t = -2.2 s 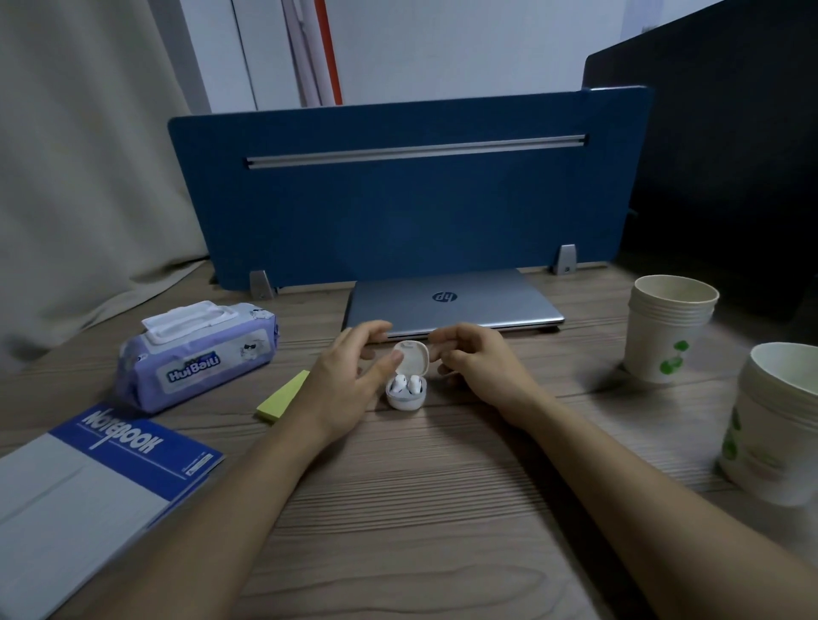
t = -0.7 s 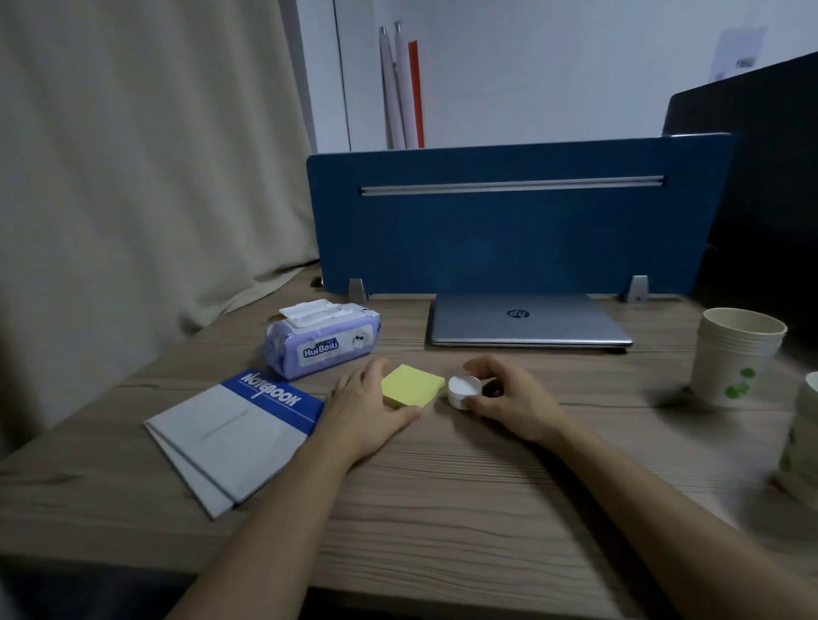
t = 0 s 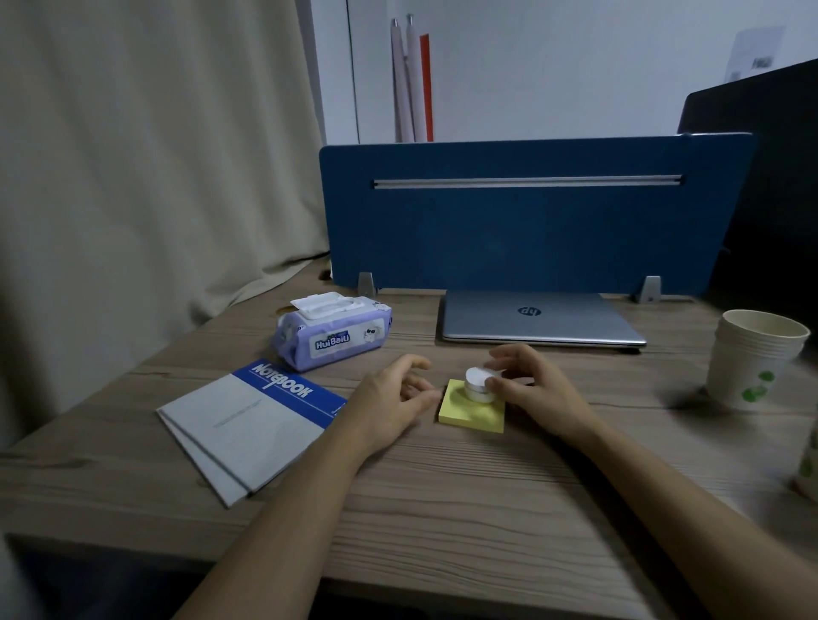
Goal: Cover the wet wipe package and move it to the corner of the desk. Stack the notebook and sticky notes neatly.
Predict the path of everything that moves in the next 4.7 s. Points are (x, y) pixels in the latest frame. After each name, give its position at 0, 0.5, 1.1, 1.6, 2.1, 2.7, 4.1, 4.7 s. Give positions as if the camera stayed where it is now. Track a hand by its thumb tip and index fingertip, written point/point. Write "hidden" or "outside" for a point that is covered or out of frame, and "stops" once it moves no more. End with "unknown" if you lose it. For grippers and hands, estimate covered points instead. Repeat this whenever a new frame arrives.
purple wet wipe package: (334, 331) (334, 331) (337, 330) (343, 327) (343, 325) (341, 313) (333, 294) (333, 294)
blue and white notebooks: (249, 426) (249, 426) (249, 426) (249, 426) (249, 426) (249, 426) (249, 426) (281, 420)
left hand: (437, 392)/(432, 365) (328, 382)/(322, 354) (311, 312)/(296, 309) (332, 320)/(330, 294) (340, 332)/(345, 302) (346, 350)/(332, 294) (276, 340)/(264, 319) (245, 398)/(222, 370)
right hand: (487, 381)/(488, 357) (411, 362)/(410, 343) (354, 348)/(358, 328) (366, 345)/(358, 330) (368, 346)/(357, 329) (376, 344)/(370, 324) (362, 351)/(351, 344) (348, 390)/(331, 380)

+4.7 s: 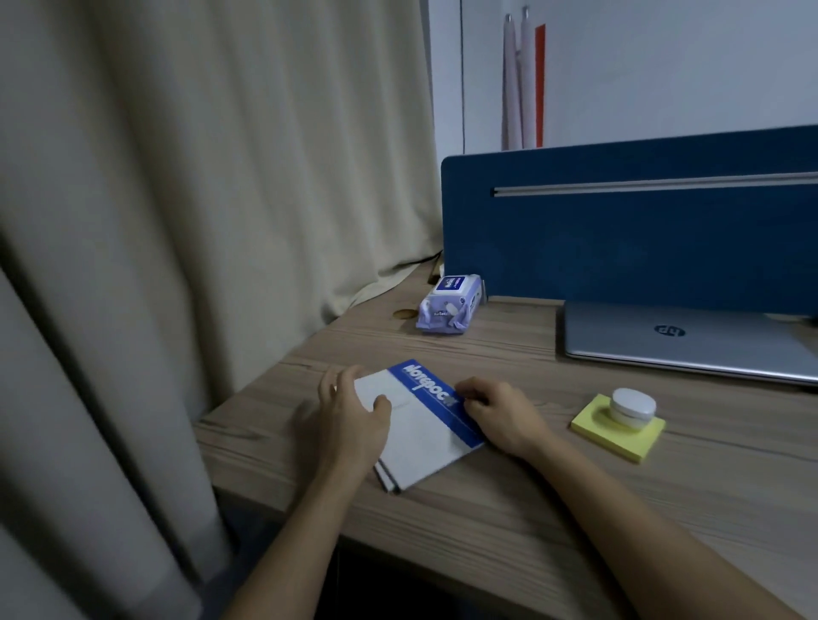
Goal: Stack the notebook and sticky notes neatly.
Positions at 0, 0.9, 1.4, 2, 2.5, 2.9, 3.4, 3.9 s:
blue and white notebooks: (412, 422) (461, 391) (486, 327) (502, 336) (514, 362) (517, 342) (517, 323) (520, 319)
left hand: (379, 397)/(359, 369) (422, 352)/(417, 346) (460, 340)/(450, 310) (467, 374)/(461, 372) (495, 392)/(481, 368) (483, 362)/(473, 362) (483, 338)/(472, 344) (466, 321)/(429, 296)
right hand: (471, 400)/(453, 388) (505, 369)/(498, 357) (537, 334)/(535, 332) (539, 385)/(548, 353) (508, 392)/(548, 375) (540, 365)/(556, 364) (543, 341)/(549, 338) (538, 341)/(548, 330)

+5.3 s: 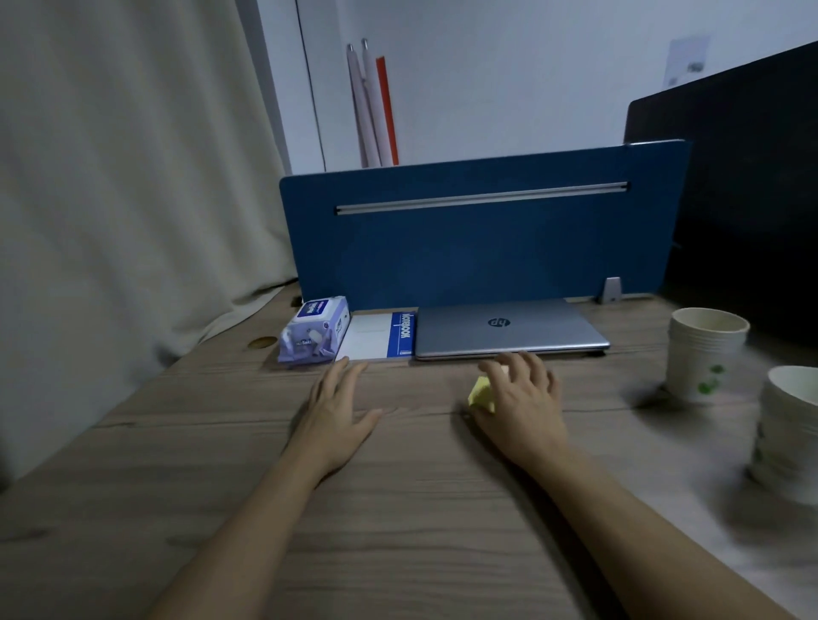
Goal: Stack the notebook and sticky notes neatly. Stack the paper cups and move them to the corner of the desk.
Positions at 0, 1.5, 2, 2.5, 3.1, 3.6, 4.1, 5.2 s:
white earbud charging case: hidden (397, 354) (387, 338) stops
yellow sticky note pad: (483, 394) (394, 370) (379, 346) (375, 343) (378, 342) stops
left hand: (377, 408)/(360, 361) (372, 390)/(370, 358) (363, 370)/(358, 340) (367, 359)/(365, 333) (368, 360)/(370, 350) (368, 363)/(371, 349) (403, 389)/(407, 376) (681, 506)/(665, 468)
right hand: (466, 405)/(480, 367) (395, 389)/(410, 341) (380, 361)/(398, 322) (387, 347)/(400, 339) (403, 339)/(398, 331) (409, 339)/(404, 331) (477, 360)/(482, 339) outside

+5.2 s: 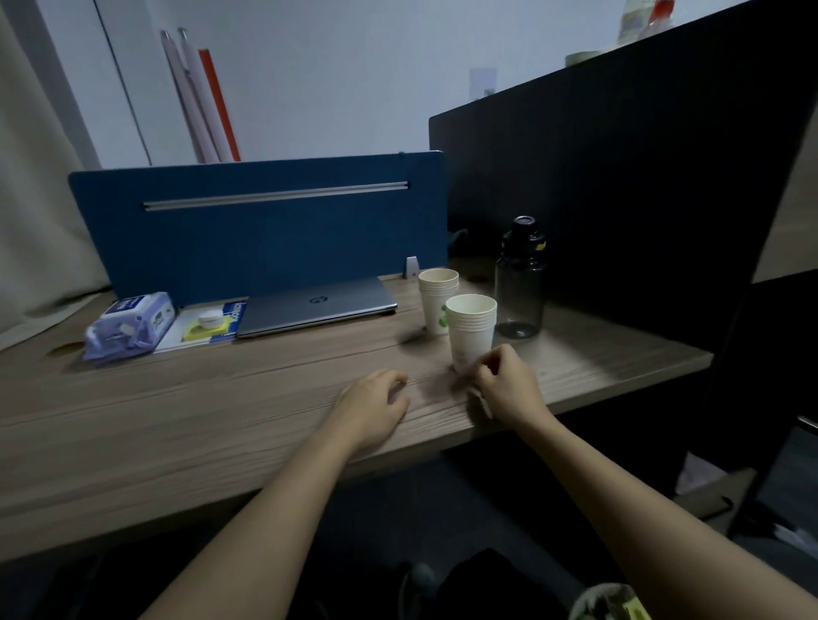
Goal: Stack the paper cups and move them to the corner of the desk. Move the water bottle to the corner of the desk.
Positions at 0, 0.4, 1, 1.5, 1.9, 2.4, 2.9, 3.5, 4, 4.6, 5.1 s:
stack of paper cups with green print: (470, 332) (461, 328) (447, 303) (438, 238) (437, 237) (436, 276) (428, 274) (404, 261) (389, 249) stops
stack of paper cups with green print: (437, 300) (437, 300) (437, 300) (437, 300) (437, 300) (437, 304) (429, 302) (406, 286) (391, 271) stops
left hand: (407, 393)/(406, 375) (430, 365)/(426, 347) (434, 330)/(438, 319) (420, 273)/(435, 261) (416, 267)/(430, 257) (404, 301)/(408, 282) (361, 326)/(367, 305) (369, 313)/(370, 298) (371, 313)/(373, 295) (370, 316)/(371, 299) (389, 346)/(394, 340)
right hand: (482, 368)/(484, 366) (470, 358)/(475, 343) (460, 333)/(458, 319) (454, 263)/(455, 253) (450, 260)/(454, 251) (440, 314)/(449, 300) (428, 313)/(437, 306) (410, 298)/(418, 295) (397, 281)/(403, 286) (403, 288)/(404, 291) (449, 319)/(445, 321)

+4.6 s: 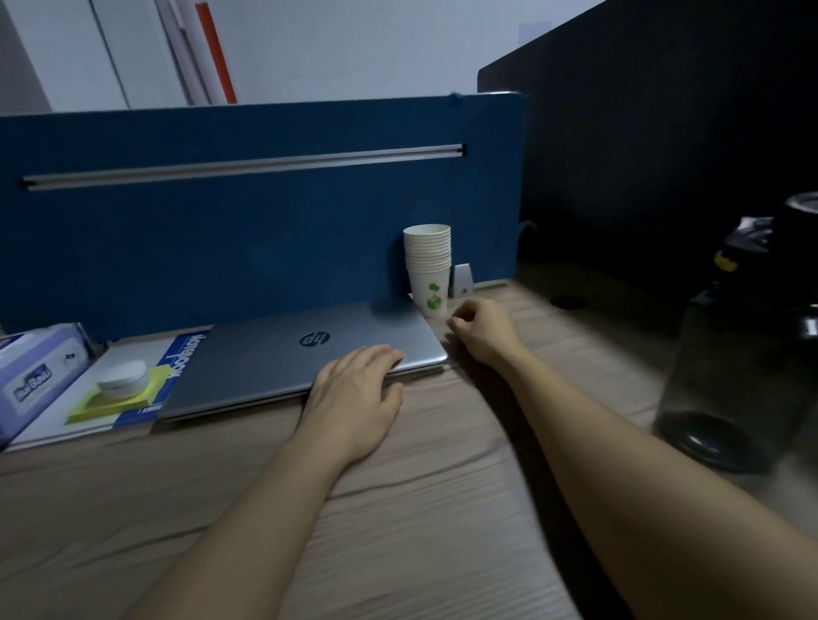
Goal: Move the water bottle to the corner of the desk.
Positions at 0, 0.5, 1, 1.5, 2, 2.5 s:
dark translucent water bottle: (748, 345) (748, 345) (746, 339) (615, 314) (521, 280) (485, 254)
left hand: (397, 378)/(400, 343) (439, 476)/(445, 448) (460, 587)/(472, 531) (443, 478)/(448, 440) (409, 384)/(411, 349) (408, 336)/(404, 339)
right hand: (451, 320)/(452, 323) (557, 406)/(549, 411) (779, 490)/(811, 449) (617, 404)/(660, 362) (520, 344)/(553, 324) (482, 304)/(511, 292)

